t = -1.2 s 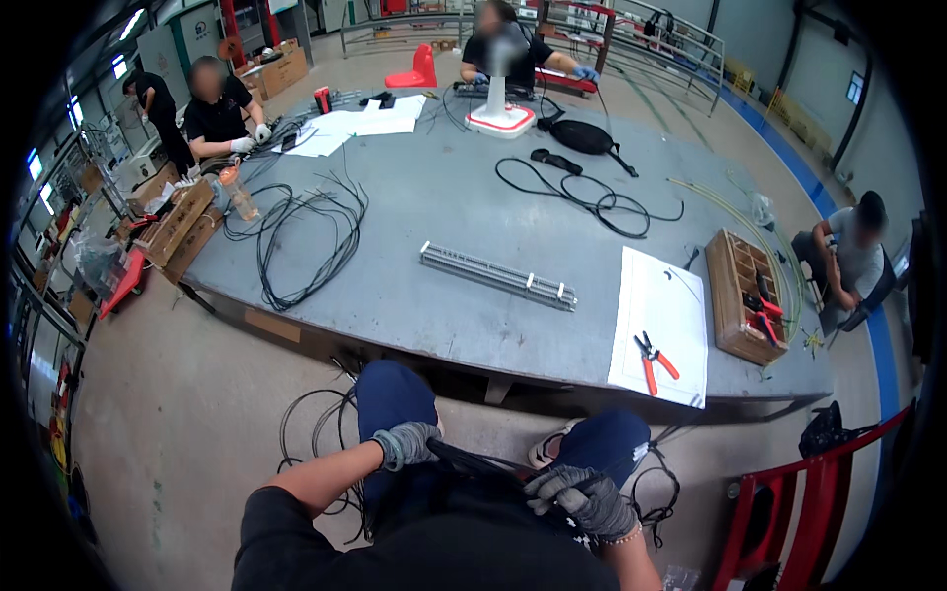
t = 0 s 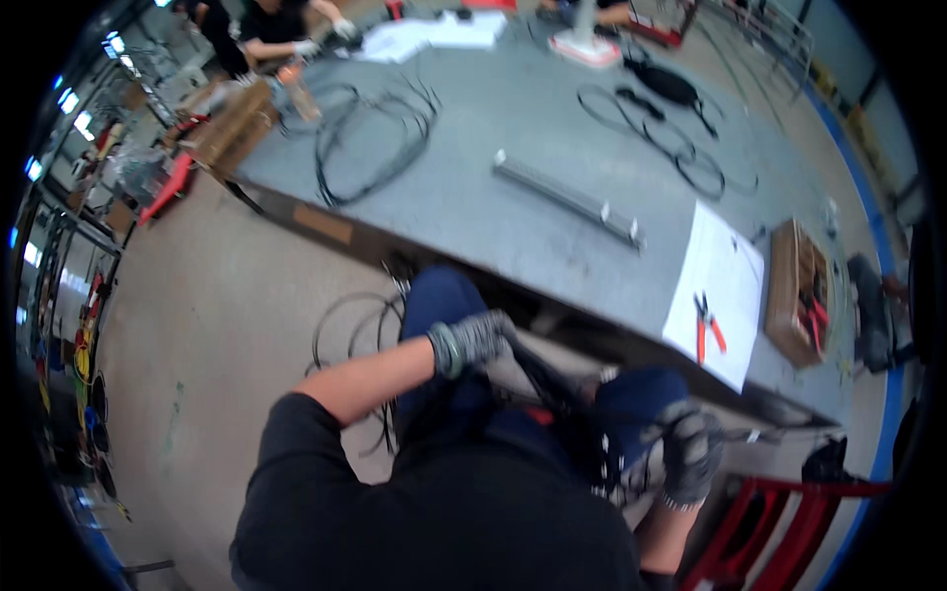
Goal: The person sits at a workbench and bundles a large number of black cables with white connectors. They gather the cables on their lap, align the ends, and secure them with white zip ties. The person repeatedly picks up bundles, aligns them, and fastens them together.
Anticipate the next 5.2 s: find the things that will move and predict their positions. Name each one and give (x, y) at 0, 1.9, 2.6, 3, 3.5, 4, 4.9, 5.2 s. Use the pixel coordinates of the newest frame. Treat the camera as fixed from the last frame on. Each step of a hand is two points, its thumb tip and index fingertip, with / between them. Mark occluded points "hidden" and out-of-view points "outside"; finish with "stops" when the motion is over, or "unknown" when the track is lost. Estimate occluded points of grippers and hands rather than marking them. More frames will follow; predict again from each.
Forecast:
large bundle of black cables: (545, 378) (550, 404) (556, 405) (543, 399) (545, 398) (546, 403) (538, 389) (546, 399)
small bunch of black cables: (651, 426) (627, 396) (631, 363) (611, 324) (604, 338) (632, 384) (614, 425) (609, 459)
left hand: (507, 352)/(517, 339) (491, 358)/(499, 351) (478, 356)/(503, 345) (479, 376)/(496, 342) (486, 360)/(496, 345) (478, 358)/(489, 340) (453, 336)/(461, 317) (457, 336)/(466, 315)
right hand: (691, 442)/(667, 436) (699, 420)/(669, 421) (687, 378)/(666, 381) (666, 329)/(646, 326) (653, 339)/(628, 339) (705, 390)/(681, 390) (677, 428)/(660, 426) (661, 461)/(640, 463)

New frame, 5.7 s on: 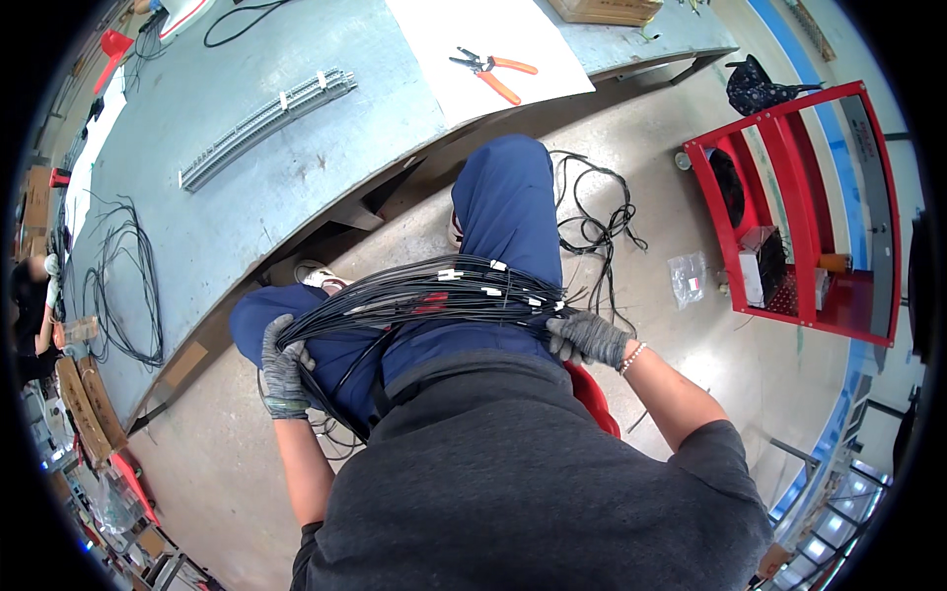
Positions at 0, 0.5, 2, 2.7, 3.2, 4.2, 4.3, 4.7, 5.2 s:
large bundle of black cables: (414, 291) (404, 295) (409, 297) (416, 304) (416, 305) (405, 307) (404, 307) (405, 306) (411, 302)
small bunch of black cables: hidden hidden hidden (432, 232) (435, 238) (418, 273) (417, 277) (419, 247) (441, 239)
right hand: (549, 321)/(558, 346) (496, 294)/(498, 281) (508, 270)/(503, 257) (504, 221)/(500, 233) (519, 242)/(514, 234) (494, 289)/(498, 284) (491, 296)/(501, 295) (510, 251)/(501, 241) (540, 289)/(538, 273)

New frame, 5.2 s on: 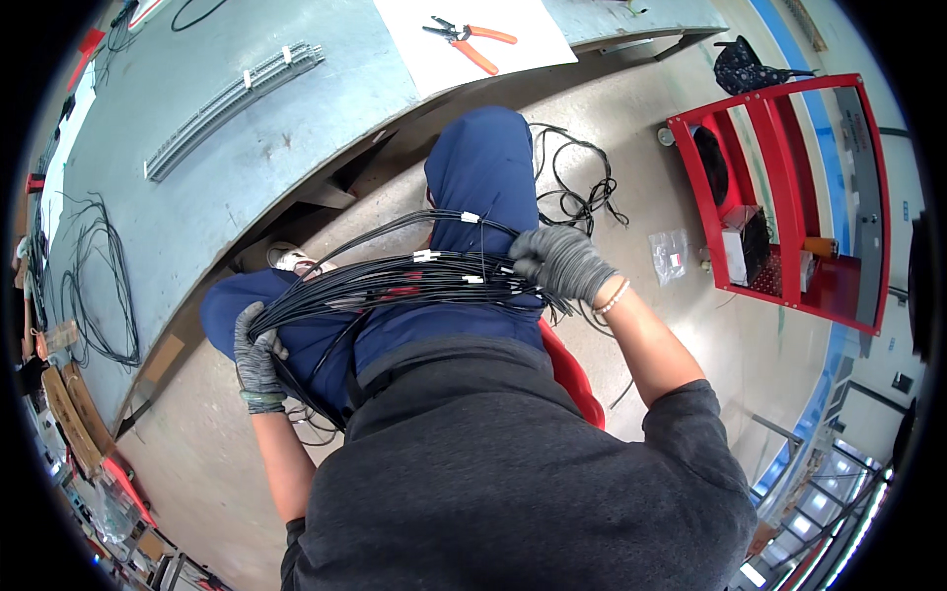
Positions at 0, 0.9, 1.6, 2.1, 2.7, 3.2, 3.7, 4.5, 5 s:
large bundle of black cables: (385, 284) (390, 276) (387, 277) (390, 271) (396, 267) (393, 240) (388, 244) (390, 241) (395, 237)
small bunch of black cables: (414, 217) (415, 214) (414, 213) (415, 210) (415, 209) (413, 194) (411, 179) stops
right hand: (518, 268)/(517, 252) (529, 270)/(538, 269) (498, 280)/(504, 266) (516, 219)/(524, 207) (540, 292)/(543, 270) (552, 233)/(553, 220) (546, 272)/(548, 262) (541, 264)/(544, 263) (540, 303)/(547, 294)

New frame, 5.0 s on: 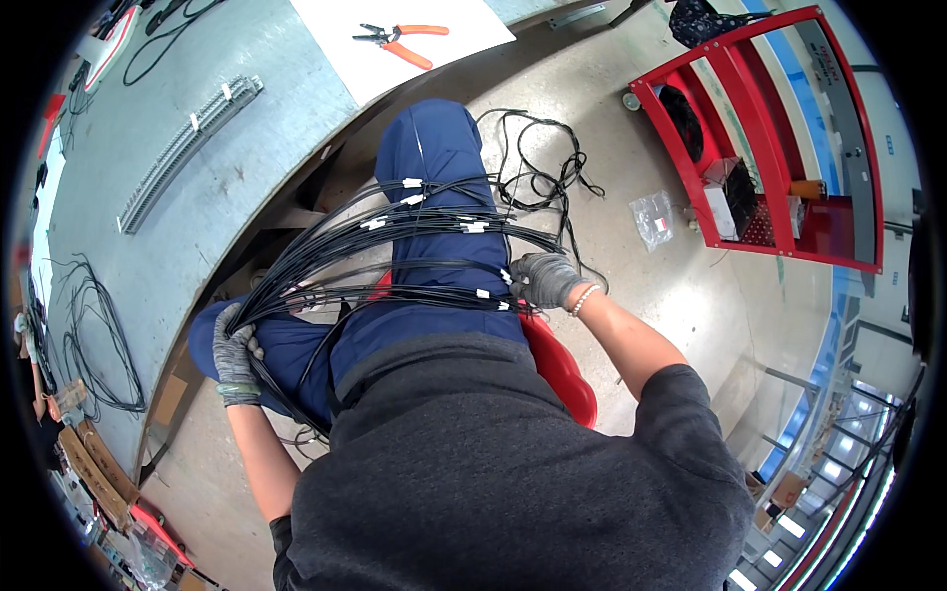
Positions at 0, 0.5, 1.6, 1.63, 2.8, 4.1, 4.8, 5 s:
large bundle of black cables: (361, 247) (365, 247) (319, 276) (319, 279) (310, 280) (307, 277) (321, 269) (325, 264)
small bunch of black cables: (370, 189) (369, 189) (336, 215) (336, 216) (329, 221) (338, 217) (336, 218) (343, 214)
zip-tied bunch of black cables: hidden hidden hidden hidden hidden hidden (487, 304) (541, 290)
right hand: (514, 288)/(519, 278) (543, 248)/(540, 259) (440, 276)/(449, 255) (430, 275)/(438, 253) (395, 293)/(388, 294) (340, 324)/(311, 296) (706, 55)/(638, 253) outside/(711, 141)

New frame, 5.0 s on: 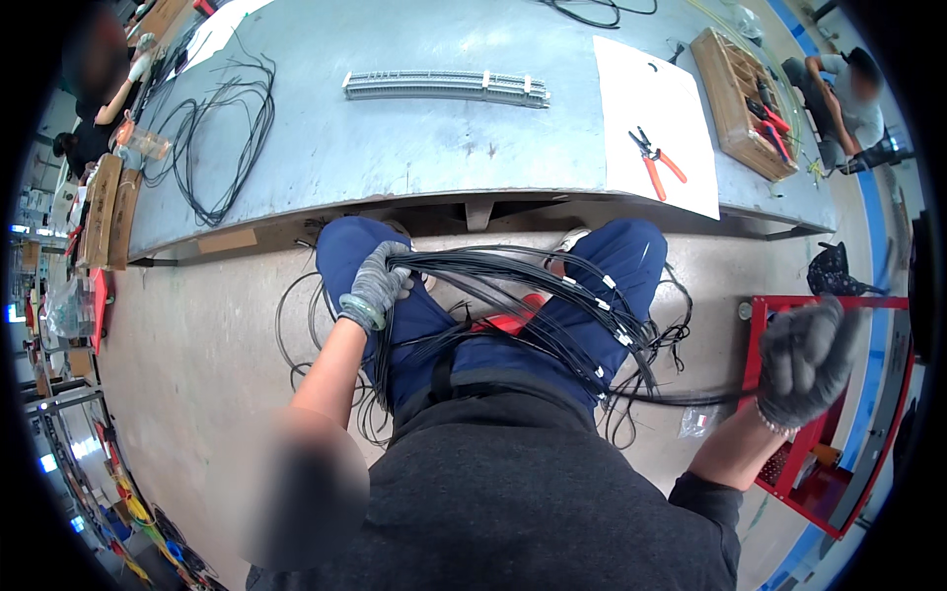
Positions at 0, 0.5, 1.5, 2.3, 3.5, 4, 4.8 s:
large bundle of black cables: (496, 272) (520, 292) (599, 344) stops
zip-tied bunch of black cables: (718, 397) (748, 288) (637, 201) (633, 215) (615, 199) (610, 191) (590, 193)
left hand: (406, 269)/(409, 253) (445, 279)/(451, 238) (620, 257)/(621, 247) (634, 226)/(624, 214) (588, 195)/(592, 198) (590, 184)/(590, 186) (607, 195)/(598, 203)
right hand: (862, 303)/(823, 368) (874, 171)/(852, 200) (655, 138)/(625, 146) (625, 160)/(602, 155) (637, 210)/(619, 196) (638, 212)/(611, 212) (635, 201)/(614, 212)

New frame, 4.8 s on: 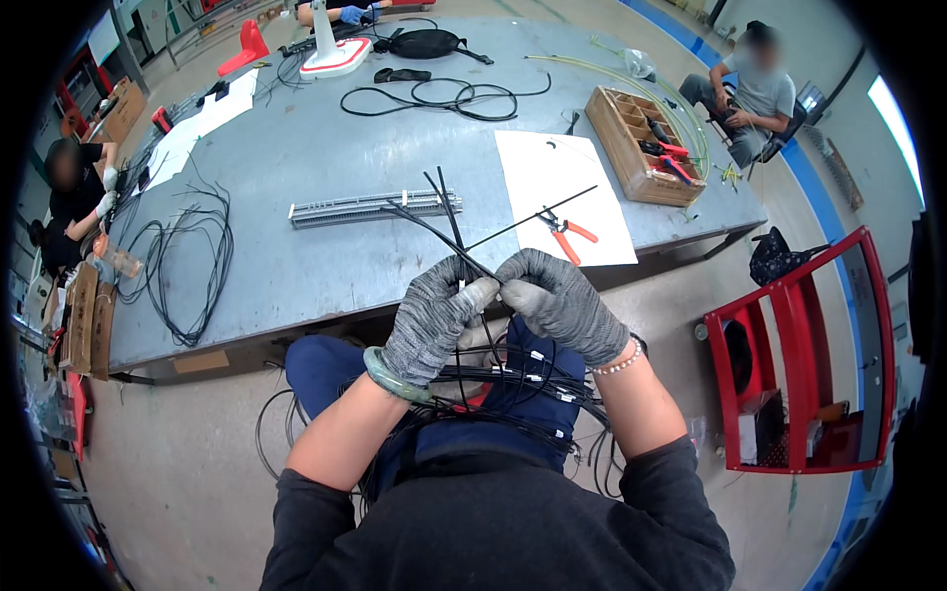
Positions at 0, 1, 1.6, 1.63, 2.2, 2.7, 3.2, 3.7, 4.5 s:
zip-tied bunch of black cables: (476, 284) (417, 265) (402, 270) (405, 272) (474, 301) (449, 307) (444, 320) (132, 389) hidden
single black cable: hidden hidden (567, 269) (567, 270) (522, 274) (516, 253) (501, 276) (614, 290) (577, 227)
left hand: (488, 282)/(487, 289) (388, 219)/(408, 230) (368, 222)/(392, 234) (373, 223)/(398, 235) (483, 266)/(490, 286) (445, 251)/(465, 263) (433, 255)/(447, 269) (88, 290)/(108, 274) (575, 413)/(600, 366)
right hand: (509, 280)/(501, 292) (460, 311)/(475, 324) (567, 266)/(551, 296) (567, 265)/(550, 294) (491, 273)/(495, 282) (501, 254)/(498, 265) (508, 259)/(498, 296) (613, 246)/(594, 265) (609, 207)/(583, 207)

